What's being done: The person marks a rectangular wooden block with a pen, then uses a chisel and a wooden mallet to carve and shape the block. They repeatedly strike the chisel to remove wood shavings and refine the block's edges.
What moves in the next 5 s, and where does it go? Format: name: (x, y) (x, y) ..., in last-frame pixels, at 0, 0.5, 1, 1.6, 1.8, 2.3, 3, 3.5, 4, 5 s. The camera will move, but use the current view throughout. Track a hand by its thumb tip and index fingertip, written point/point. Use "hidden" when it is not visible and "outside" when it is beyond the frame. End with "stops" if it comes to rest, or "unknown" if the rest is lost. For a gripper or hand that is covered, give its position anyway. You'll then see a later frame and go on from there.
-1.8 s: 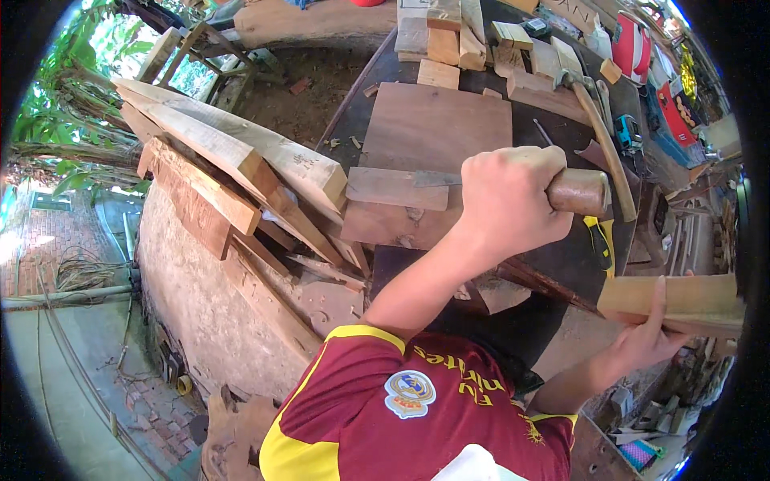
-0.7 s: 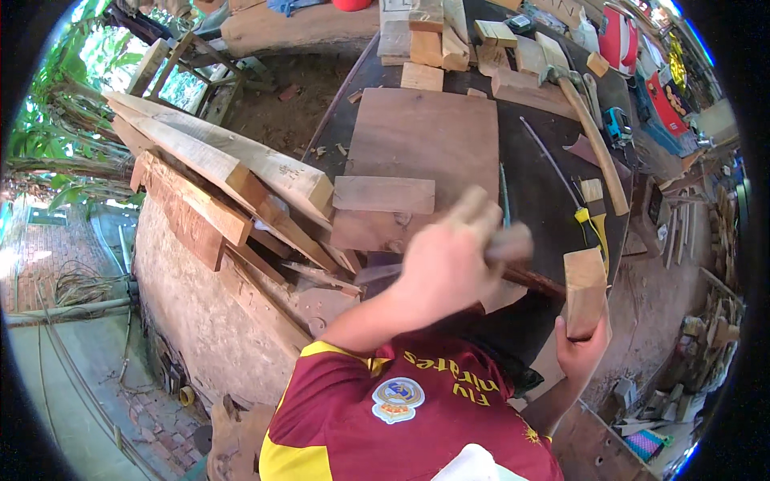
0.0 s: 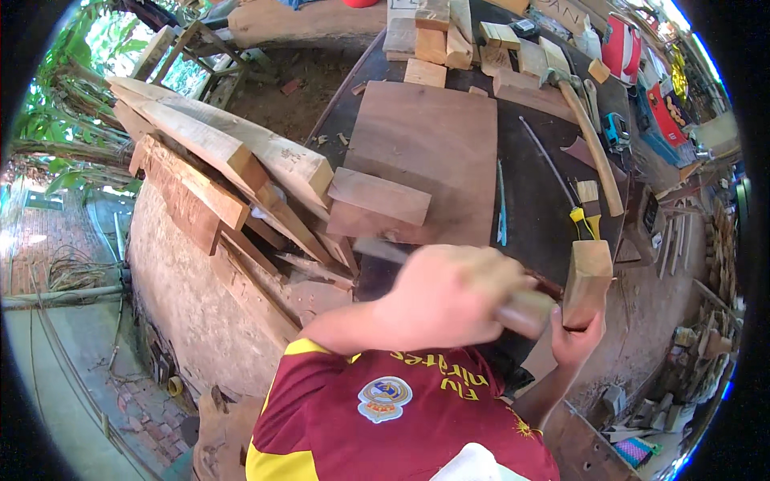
wooden-handled chisel: (455, 284) (494, 230) (496, 238) (498, 240) (498, 241) (498, 234) (496, 239) (495, 240) (496, 227) (493, 235)
long wooden mallet block: (586, 284) (605, 292) (609, 290) (608, 293) (608, 293) (626, 300) (621, 299) (616, 298) (644, 323) (615, 307)
left hand: (496, 297)/(505, 275) (538, 257)/(535, 230) (537, 262)/(537, 242) (537, 265)/(538, 246) (538, 264)/(538, 246) (545, 258)/(539, 238) (542, 265)/(536, 248) (540, 266)/(536, 250) (540, 253)/(535, 233) (536, 268)/(532, 247)
right hand: (557, 309)/(589, 285) (569, 313)/(609, 297) (571, 310)/(613, 295) (569, 314)/(608, 299) (569, 314)/(609, 299) (589, 311)/(625, 301) (583, 311)/(617, 301) (575, 312)/(611, 299) (624, 302)/(653, 302) (578, 303)/(624, 300)

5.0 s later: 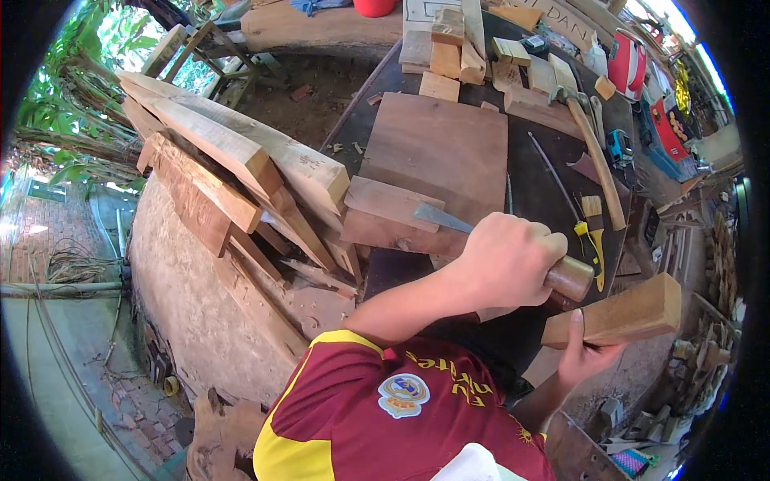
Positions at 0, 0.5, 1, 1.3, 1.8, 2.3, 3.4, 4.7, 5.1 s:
wooden-handled chisel: (503, 248) (505, 242) (509, 225) (512, 225) (496, 227) (503, 302) (314, 316) (367, 289) (364, 243)
long wooden mallet block: (616, 317) (624, 318) (636, 290) (658, 314) (599, 266) (570, 260) (559, 250) (559, 250) (547, 236)
left hand: (542, 279)/(539, 260) (542, 271)/(541, 250) (544, 245)/(537, 227) (548, 245)/(542, 228) (534, 251)/(531, 236) (535, 325)/(531, 312) (353, 315)/(343, 326) (399, 285)/(386, 301) (388, 232)/(377, 201)
right hand: (580, 314)/(625, 312) (588, 313)/(624, 310) (604, 280)/(654, 278) (630, 281)/(665, 284) (575, 292)/(613, 284) (537, 289)/(584, 258) outside (614, 387)/(620, 357) (548, 279)/(575, 256)

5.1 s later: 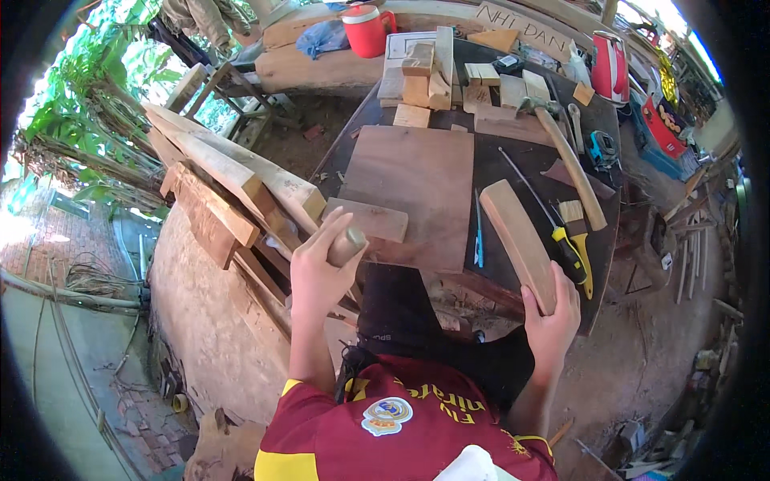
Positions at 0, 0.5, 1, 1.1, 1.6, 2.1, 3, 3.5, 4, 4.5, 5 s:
wooden-handled chisel: (338, 254) (386, 254) (369, 265) (366, 266) (363, 279) (444, 294) (441, 284) (436, 282) (438, 285) (431, 280) (434, 275)
long wooden mallet block: (522, 244) (523, 243) (523, 244) (523, 244) (522, 244) (522, 242) (525, 243) (523, 239) (524, 238) (523, 238) (599, 261)
left hand: (361, 245)/(348, 217) (412, 242)/(415, 208) (401, 255)/(409, 228) (399, 259)/(409, 231) (390, 276)/(411, 241) (486, 331)/(513, 307) (473, 321)/(497, 300) (472, 321)/(495, 299) (473, 324)/(498, 302) (460, 317)/(491, 303) (466, 312)/(479, 297)
right hand: (529, 289)/(556, 263) (532, 289)/(559, 258) (531, 289)/(559, 259) (531, 289)/(559, 259) (531, 289)/(558, 259) (530, 288)/(558, 258) (531, 290)/(560, 259) (530, 287)/(562, 258) (529, 286)/(563, 256) (531, 285)/(562, 256) (539, 324)/(591, 294)

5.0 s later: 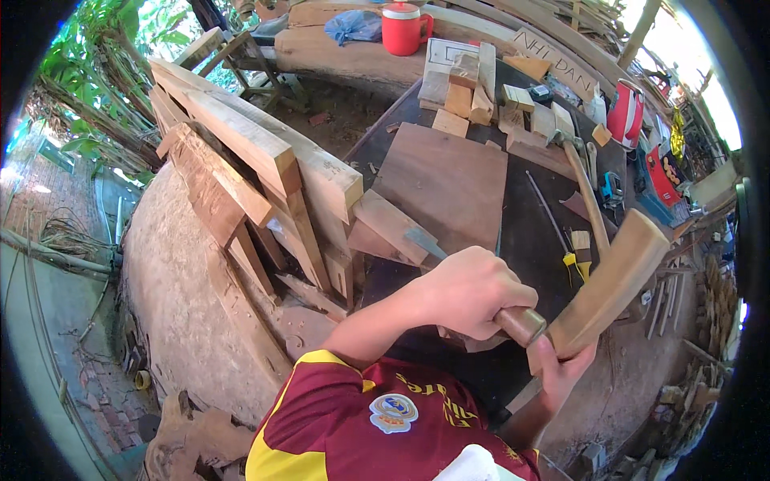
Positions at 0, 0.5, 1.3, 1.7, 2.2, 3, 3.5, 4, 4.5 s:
wooden-handled chisel: (472, 283) (480, 280) (481, 274) (480, 279) (478, 282) (476, 281) (477, 277) (475, 265) (387, 285)
long wooden mallet block: (605, 289) (609, 315) (612, 322) (626, 345) (624, 344) (627, 349) (641, 376) (626, 377) (600, 360)
left hand: (498, 321)/(514, 308) (505, 313)/(523, 302) (508, 306)/(521, 292) (506, 311)/(518, 296) (502, 317)/(516, 302) (498, 319)/(510, 302) (498, 311)/(504, 296) (499, 301)/(502, 288) (421, 307)/(455, 279)
right hand: (545, 339)/(591, 317) (537, 348)/(590, 331) (543, 348)/(595, 334) (559, 349)/(620, 344) (558, 351)/(617, 347) (559, 354)/(617, 352) (586, 352)/(633, 361) (567, 348)/(620, 374) (536, 359)/(593, 373)

